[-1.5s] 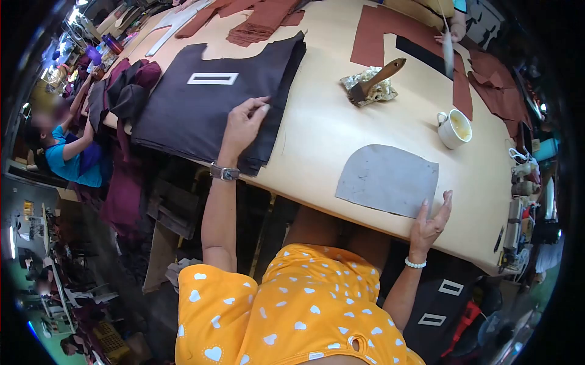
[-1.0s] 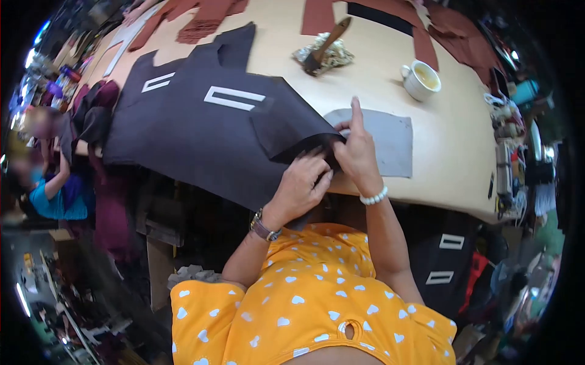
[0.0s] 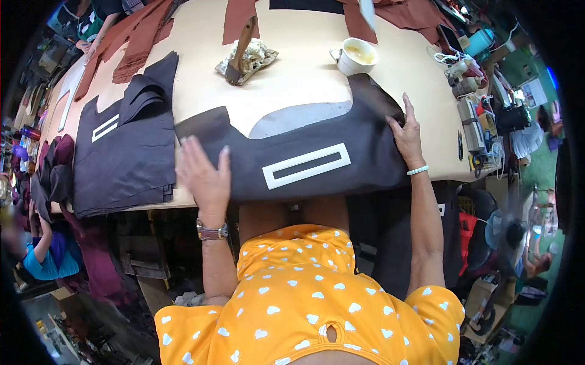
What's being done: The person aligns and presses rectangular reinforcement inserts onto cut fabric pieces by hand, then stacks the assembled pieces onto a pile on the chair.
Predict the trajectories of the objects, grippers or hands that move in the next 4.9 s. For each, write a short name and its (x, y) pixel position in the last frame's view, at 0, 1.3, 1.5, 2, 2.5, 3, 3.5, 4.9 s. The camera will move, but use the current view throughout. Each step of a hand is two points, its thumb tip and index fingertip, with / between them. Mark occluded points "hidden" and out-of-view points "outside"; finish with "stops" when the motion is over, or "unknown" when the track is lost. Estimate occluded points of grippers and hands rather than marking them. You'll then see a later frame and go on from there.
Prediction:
dark fabric panel with white rectangular insert: (306, 168) (296, 142) (295, 143) (294, 146) (285, 151) (290, 150) (289, 147) (309, 146)
left hand: (227, 151)/(199, 138) (206, 120)/(197, 111) (206, 120)/(197, 112) (207, 121)/(197, 114) (207, 123)/(197, 115) (208, 123)/(198, 116) (207, 124)/(198, 116) (198, 146)/(192, 124)
right hand: (390, 116)/(408, 92) (337, 57)/(360, 55) (354, 51)/(364, 51) (372, 84)/(355, 78) (347, 153)/(336, 129) (345, 151)/(343, 125) (335, 155)/(325, 126) (397, 119)/(418, 108)

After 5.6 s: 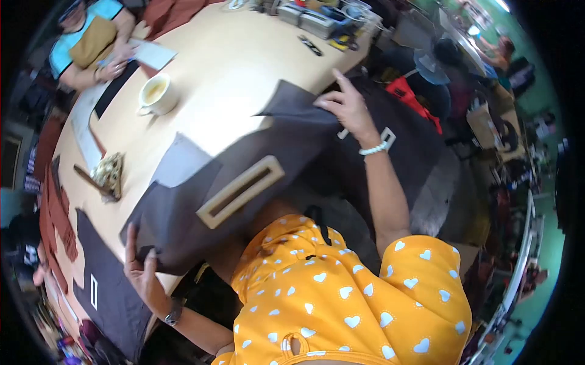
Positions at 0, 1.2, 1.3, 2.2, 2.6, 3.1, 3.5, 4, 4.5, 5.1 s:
dark fabric panel with white rectangular insert: (241, 193) (409, 180) stops
dark fabric panel with white rectangular insert: (96, 292) (96, 292) (96, 292) (96, 292) (96, 292) (96, 295) (98, 294) (104, 275) (146, 239) (175, 198)
left hand: (157, 253)/(139, 225) (357, 231)/(358, 200) (357, 229)/(354, 199) (162, 253)/(145, 244) (117, 268)/(107, 266) (114, 264)/(111, 262) (107, 269)/(109, 268) (152, 258)/(149, 255) (231, 209)/(218, 196) (170, 244)/(148, 238)
right hand: (323, 104)/(334, 74) (431, 125)/(436, 106) (425, 125)/(430, 107) (209, 136)/(196, 102) (205, 131)/(204, 105) (203, 136)/(199, 109) (207, 137)/(197, 109) (152, 233)/(131, 193) (190, 143)/(181, 110) (214, 94)/(214, 62)

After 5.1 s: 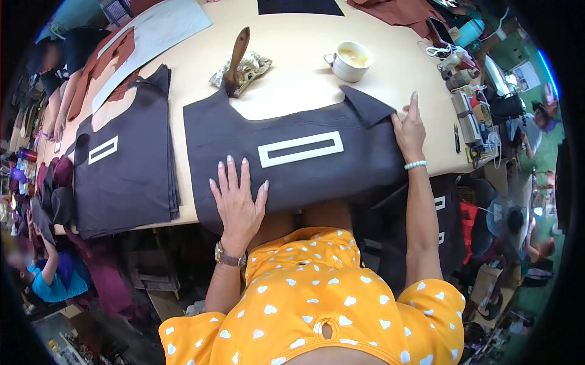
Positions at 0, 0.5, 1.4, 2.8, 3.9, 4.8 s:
right hand: (394, 112)/(415, 93) (335, 66)/(355, 61) (362, 161)/(334, 140) (329, 164)/(322, 135) (280, 173)/(258, 153) (387, 125)/(404, 107)

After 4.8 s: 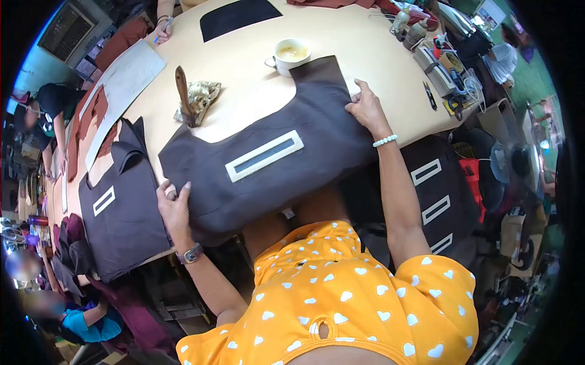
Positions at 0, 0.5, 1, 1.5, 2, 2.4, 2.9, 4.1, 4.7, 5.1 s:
dark fabric panel with white rectangular insert: (265, 159) (261, 145) (418, 255) (438, 218) (428, 173) stops
dark fabric panel with white rectangular insert: (107, 203) (107, 203) (107, 203) (107, 203) (107, 203) (107, 203) (107, 203) (106, 207) (158, 190) (224, 182)
left hand: (186, 186)/(171, 181) (159, 187)/(152, 161) (363, 232)/(378, 222) (389, 221)/(405, 201) (378, 185)/(378, 161) (369, 195)/(369, 167) (292, 192)/(289, 176) (137, 199)/(139, 198) (255, 210)/(250, 206) (313, 206)/(307, 194)
right hand: (346, 105)/(359, 82) (360, 80)/(377, 55) (471, 248)/(481, 231) (480, 194)/(491, 185) (460, 141)/(471, 133) (464, 139)/(478, 141) (354, 127)/(381, 97) (305, 151)/(313, 117) (246, 176)/(234, 132) (317, 120)/(324, 88)

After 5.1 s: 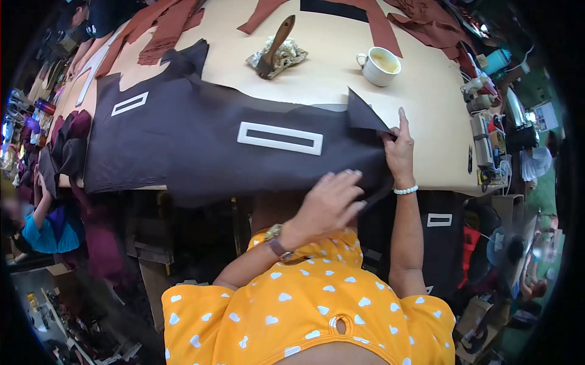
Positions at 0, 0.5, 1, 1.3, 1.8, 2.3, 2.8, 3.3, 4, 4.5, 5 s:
dark fabric panel with white rectangular insert: (280, 142) (322, 140) (324, 141) (324, 141) (323, 140) (321, 140) (321, 140) (320, 141) (326, 140) stops
left hand: (357, 204)/(356, 190) (287, 156)/(279, 130) (294, 163)/(286, 137) unknown
right hand: (383, 131)/(401, 108) (407, 123)/(423, 98) (375, 70)/(392, 65) (373, 61)/(385, 60) (386, 96)/(374, 85) (368, 160)/(357, 135) (362, 155)/(366, 131) (346, 156)/(341, 129) (292, 156)/(285, 128) (403, 134)/(425, 115) (410, 125)/(432, 118)

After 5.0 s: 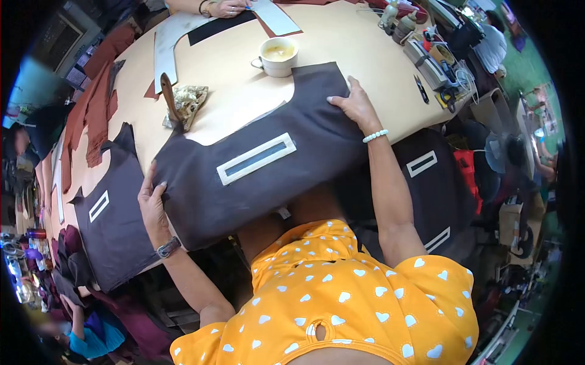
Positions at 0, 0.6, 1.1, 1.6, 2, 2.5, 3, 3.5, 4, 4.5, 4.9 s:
dark fabric panel with white rectangular insert: (257, 162) (411, 224) (442, 244) (435, 202) stops
dark fabric panel with white rectangular insert: (101, 208) (101, 208) (101, 208) (101, 208) (101, 208) (101, 208) (101, 208) (97, 212) (101, 211) (102, 210) (160, 198)
left hand: (163, 182)/(152, 163) (348, 234)/(366, 213) (392, 243)/(412, 225) (378, 212)/(387, 189) (375, 216)/(381, 185) (288, 207)/(281, 173) (144, 192)/(132, 189) (142, 194)/(137, 193) (141, 194)/(138, 192) (135, 194)/(134, 194) (256, 197)/(253, 192)
right hand: (334, 96)/(355, 74) (459, 221)/(475, 207) (485, 224)/(498, 214) (464, 164)/(474, 152) (455, 137)/(474, 132) (309, 105)/(333, 81) (288, 118)/(308, 92) (288, 119)/(306, 94) (287, 120)/(305, 95) (280, 128)/(292, 97) (251, 166)/(250, 123)

